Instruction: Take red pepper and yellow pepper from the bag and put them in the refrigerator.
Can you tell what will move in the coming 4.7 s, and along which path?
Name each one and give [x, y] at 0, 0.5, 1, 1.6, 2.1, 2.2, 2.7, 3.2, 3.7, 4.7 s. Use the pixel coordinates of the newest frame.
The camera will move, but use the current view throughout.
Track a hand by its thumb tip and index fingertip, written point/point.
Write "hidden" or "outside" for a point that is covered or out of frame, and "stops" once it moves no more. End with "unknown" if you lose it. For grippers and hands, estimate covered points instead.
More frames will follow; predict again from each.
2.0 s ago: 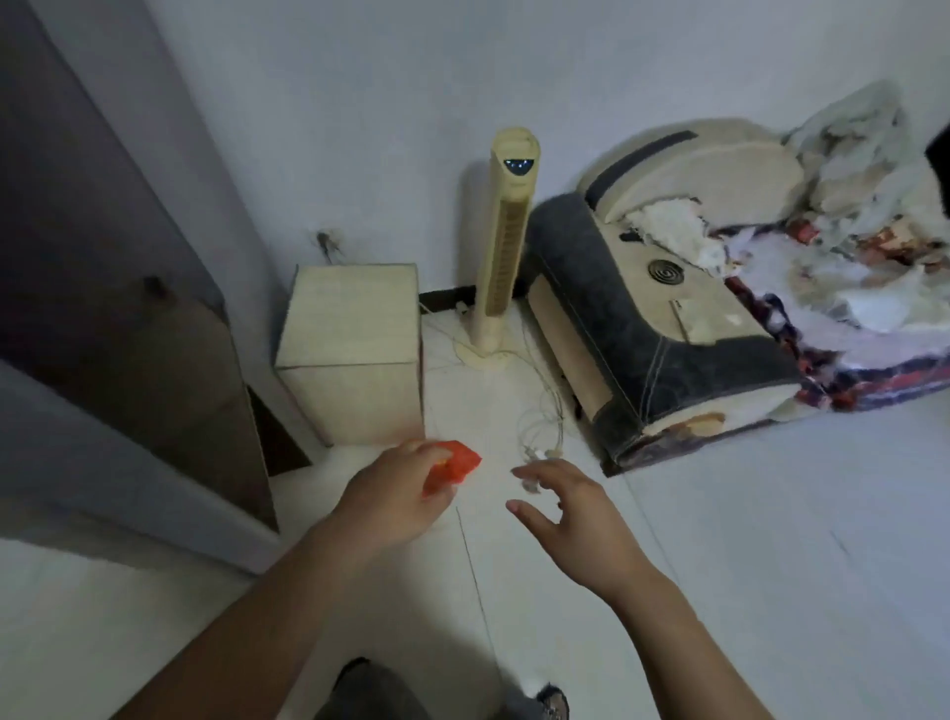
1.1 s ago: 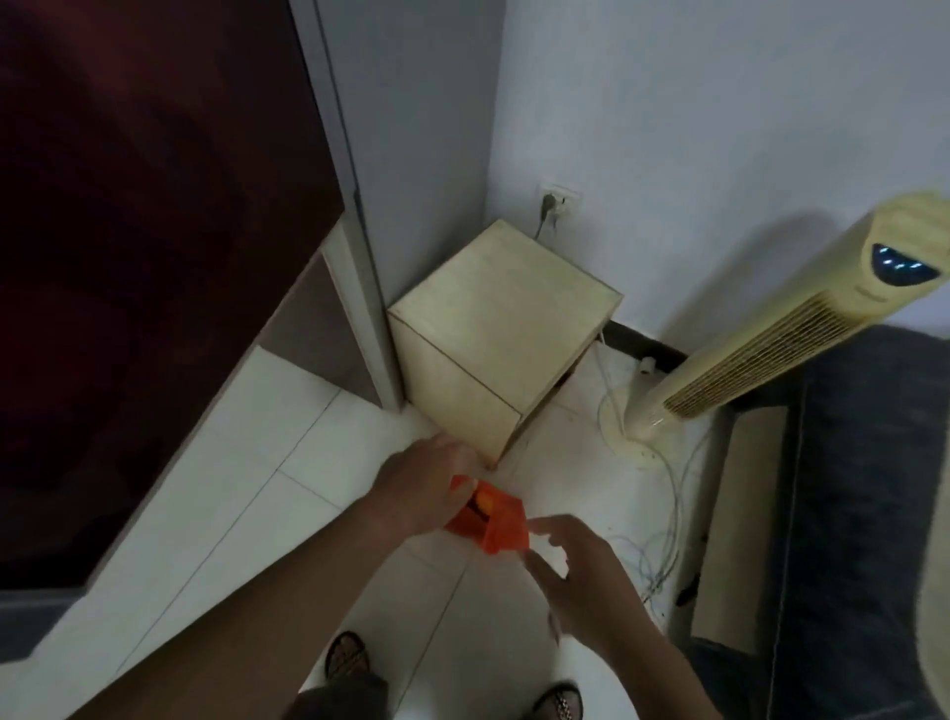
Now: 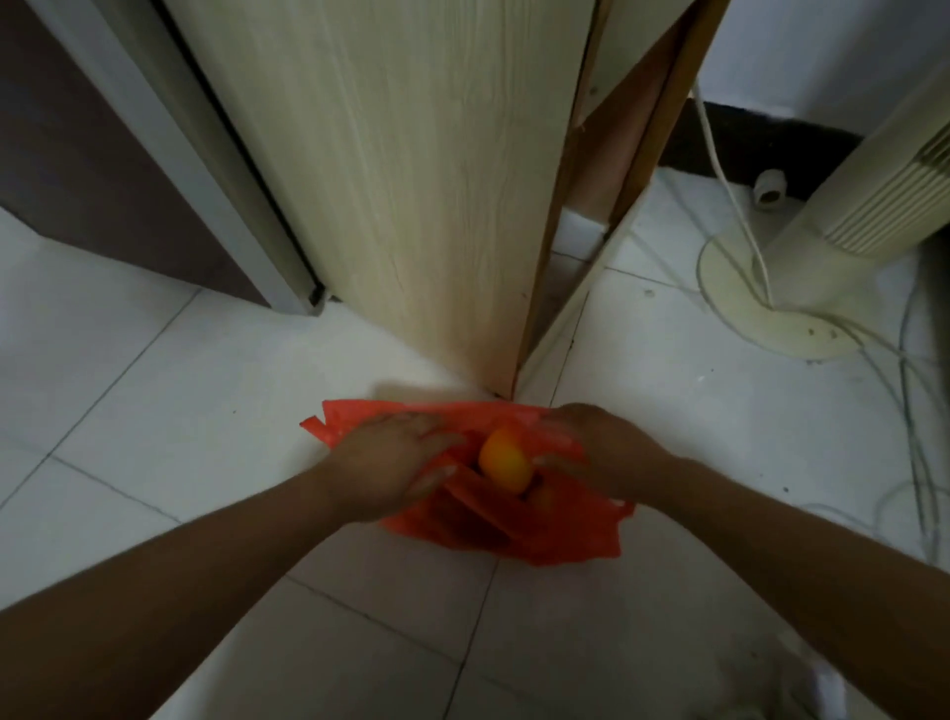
red plastic bag: [490, 497] [479, 531] [484, 576] [481, 606] [473, 591] [479, 598] [477, 615] [466, 612] [478, 595] [485, 714]
red bell pepper: hidden hidden hidden hidden [453, 515] [453, 515] [450, 515] [457, 517] [467, 504] [459, 483]
round yellow apple-like fruit: [506, 459] [506, 459] [506, 459] [506, 459] [504, 534] [511, 534] [508, 544] [515, 532] [521, 530] [536, 496]
left hand: [449, 469]/[451, 447] [445, 482]/[446, 446] [448, 521]/[448, 467] [441, 544]/[445, 521] [435, 572]/[426, 479] [436, 558]/[432, 477] [440, 540]/[454, 466] [461, 508]/[458, 456] [480, 534]/[458, 453] [477, 517]/[453, 438]
right hand: [534, 456]/[531, 419] [482, 469]/[466, 440] [501, 502]/[496, 480] [493, 491]/[485, 492] [491, 511]/[493, 486] [505, 508]/[504, 483] [500, 545]/[482, 495] [522, 547]/[512, 483] [525, 545]/[517, 480] [531, 511]/[542, 435]

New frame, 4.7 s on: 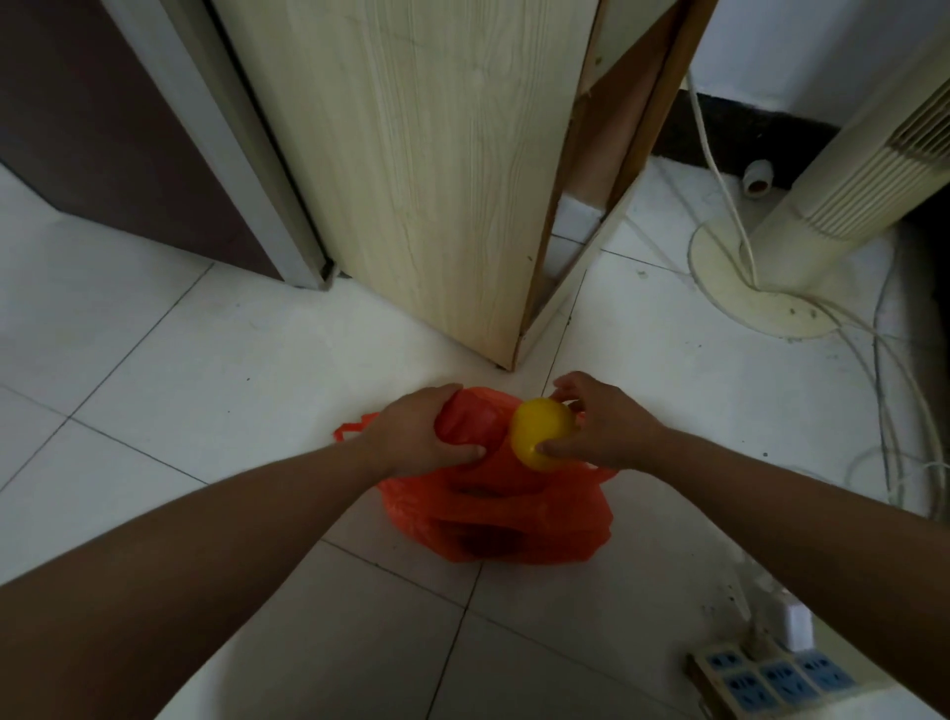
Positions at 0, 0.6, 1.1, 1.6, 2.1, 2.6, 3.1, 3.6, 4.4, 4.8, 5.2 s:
red bell pepper: [469, 422] [450, 397] [456, 395] [452, 389] [162, 254] hidden hidden hidden hidden hidden hidden
round yellow apple-like fruit: [542, 434] [551, 419] [538, 412] [534, 394] [744, 414] hidden hidden hidden hidden hidden hidden
left hand: [487, 450]/[463, 382] [469, 430]/[443, 348] [475, 421]/[448, 359] [473, 401]/[439, 361] unknown
right hand: [537, 446]/[548, 379] [538, 424]/[541, 364] [530, 413]/[531, 352] [527, 409]/[540, 347] unknown

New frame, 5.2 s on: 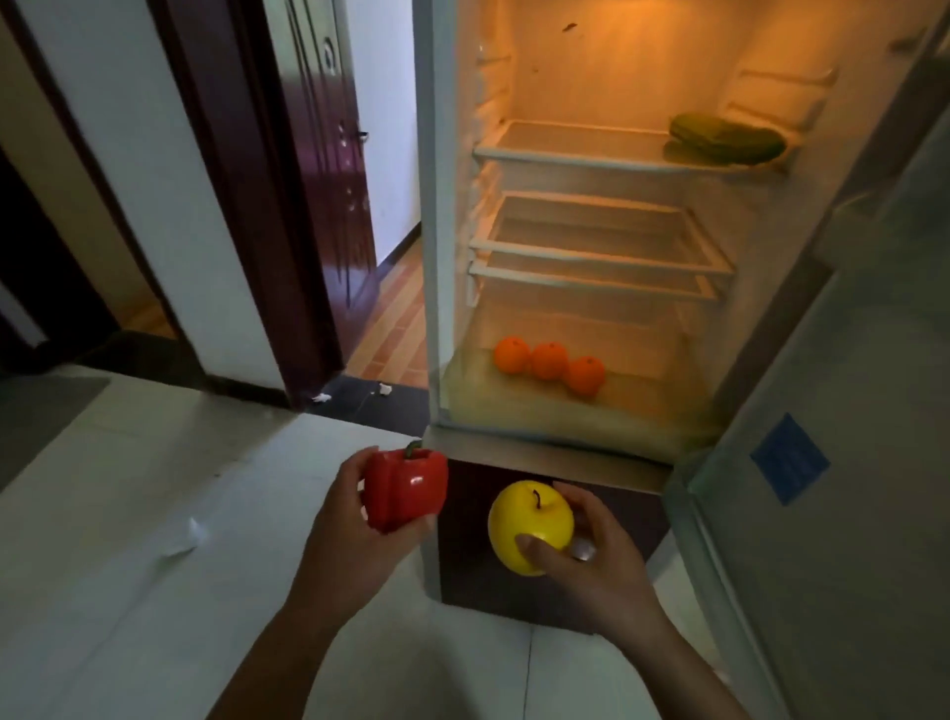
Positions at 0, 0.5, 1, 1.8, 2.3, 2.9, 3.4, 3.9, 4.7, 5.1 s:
red bell pepper: [405, 488] [501, 359] [524, 354] [521, 348] [572, 301] [636, 207] [703, 123] [698, 125] [675, 122] [675, 122]
round yellow apple-like fruit: [531, 527] [599, 360] [599, 368] [565, 368] stops
left hand: [436, 516]/[386, 443] [517, 377]/[493, 326] [544, 370]/[523, 335] [541, 358]/[521, 332] [579, 322]/[570, 272] [600, 172]/[593, 129] [628, 149]/[627, 153] [631, 146]/[630, 154] [633, 144]/[634, 148] [596, 231]/[606, 193]
right hand: [518, 537]/[546, 482] [592, 365]/[621, 344] [583, 374]/[600, 359] [558, 372]/[563, 359] [580, 297]/[590, 296] [639, 215]/[658, 192] [702, 117]/[729, 108] [683, 116]/[724, 99] [676, 133]/[723, 105] [639, 258]/[663, 239]

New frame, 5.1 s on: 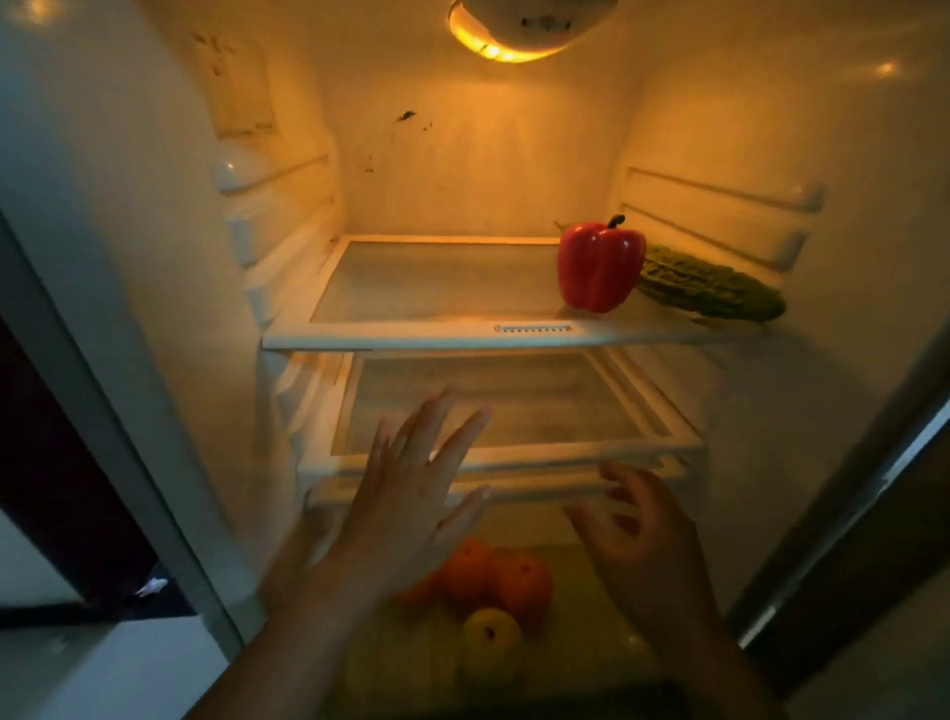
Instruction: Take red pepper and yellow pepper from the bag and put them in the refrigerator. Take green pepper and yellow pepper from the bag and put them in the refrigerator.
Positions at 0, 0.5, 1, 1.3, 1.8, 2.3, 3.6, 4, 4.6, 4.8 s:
left hand: [490, 487]/[489, 408] outside/[442, 716] outside outside outside unknown
right hand: [567, 504]/[593, 462] [515, 664]/[503, 641] outside outside unknown

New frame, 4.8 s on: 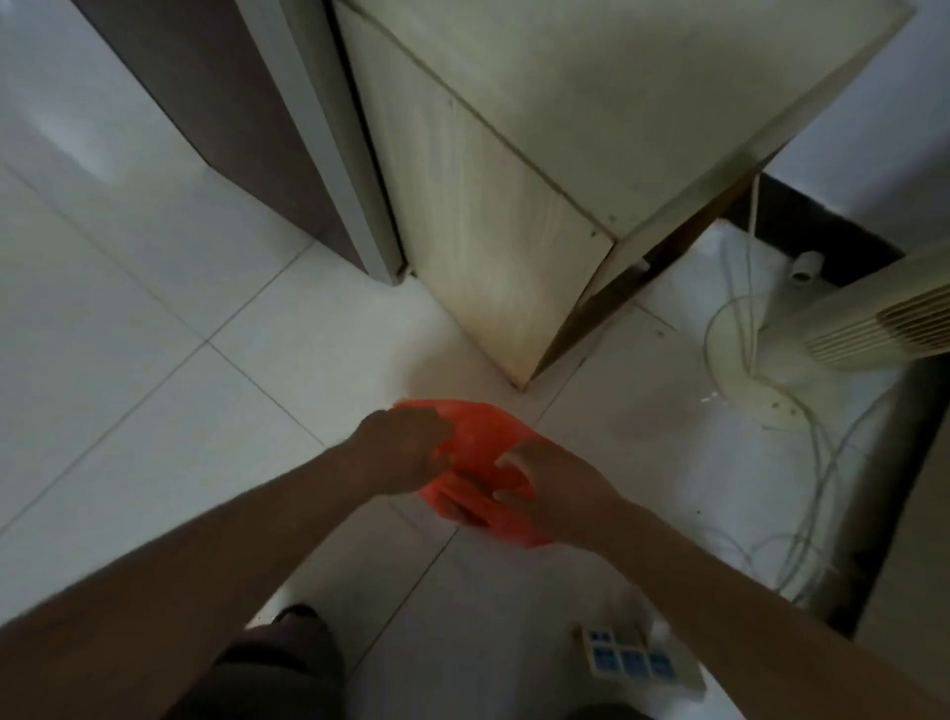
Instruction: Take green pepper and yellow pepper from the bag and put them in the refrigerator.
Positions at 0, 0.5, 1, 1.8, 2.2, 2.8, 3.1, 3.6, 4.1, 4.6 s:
red plastic bag: [482, 468] [490, 455] [490, 454] [494, 468] [497, 474] [498, 474] [503, 455] [495, 458] [496, 463] [503, 447]
orange-yellow pepper-like fruit: hidden hidden hidden [504, 516] [504, 516] [504, 516] [504, 516] [504, 516] [530, 477] [525, 469]
left hand: [456, 454]/[452, 433] [487, 448]/[486, 432] [485, 477]/[487, 464] [480, 478]/[476, 470] [454, 458]/[456, 413] [457, 491]/[450, 451] [465, 455]/[455, 407] [471, 486]/[493, 444] [460, 490]/[484, 438] [470, 460]/[479, 414]
right hand: [493, 488]/[498, 462] [512, 483]/[513, 457] [521, 480]/[517, 453] [532, 496]/[533, 489] [510, 527]/[504, 491] [543, 494]/[522, 469] [530, 493]/[516, 459] [526, 479]/[543, 439] [525, 479]/[555, 446] [528, 454]/[534, 422]

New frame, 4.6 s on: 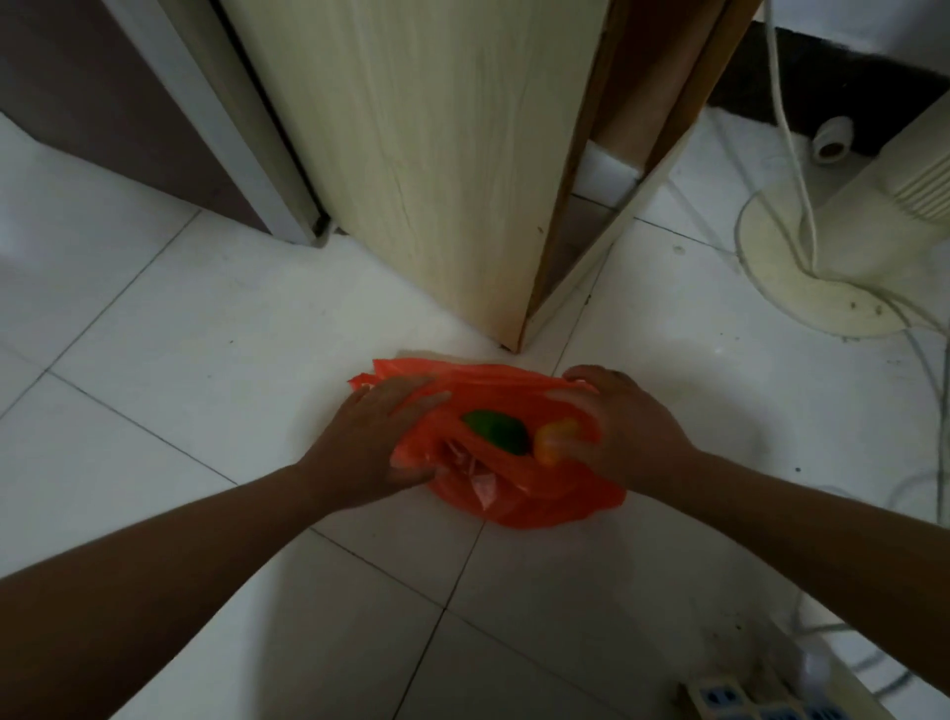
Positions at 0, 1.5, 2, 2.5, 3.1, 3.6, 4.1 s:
red plastic bag: [497, 442] [500, 455] [483, 470] [497, 481] stops
green bell pepper: [497, 432] [488, 448] [468, 427] [470, 396] [413, 416] [418, 420] [411, 421]
orange-yellow pepper-like fruit: [557, 441] hidden hidden [548, 462] [551, 461] [552, 462] [536, 449]
left hand: [444, 469]/[446, 390] [401, 500]/[433, 440] [400, 465]/[405, 400] [481, 399]/[453, 342] [427, 438]/[404, 362] [432, 435]/[407, 364] [425, 431]/[397, 366]
right hand: [543, 436]/[541, 383] [486, 450]/[482, 411] [472, 443]/[473, 369] [494, 410]/[513, 334] [556, 461]/[557, 413] [539, 468]/[537, 434] [528, 469]/[526, 410]

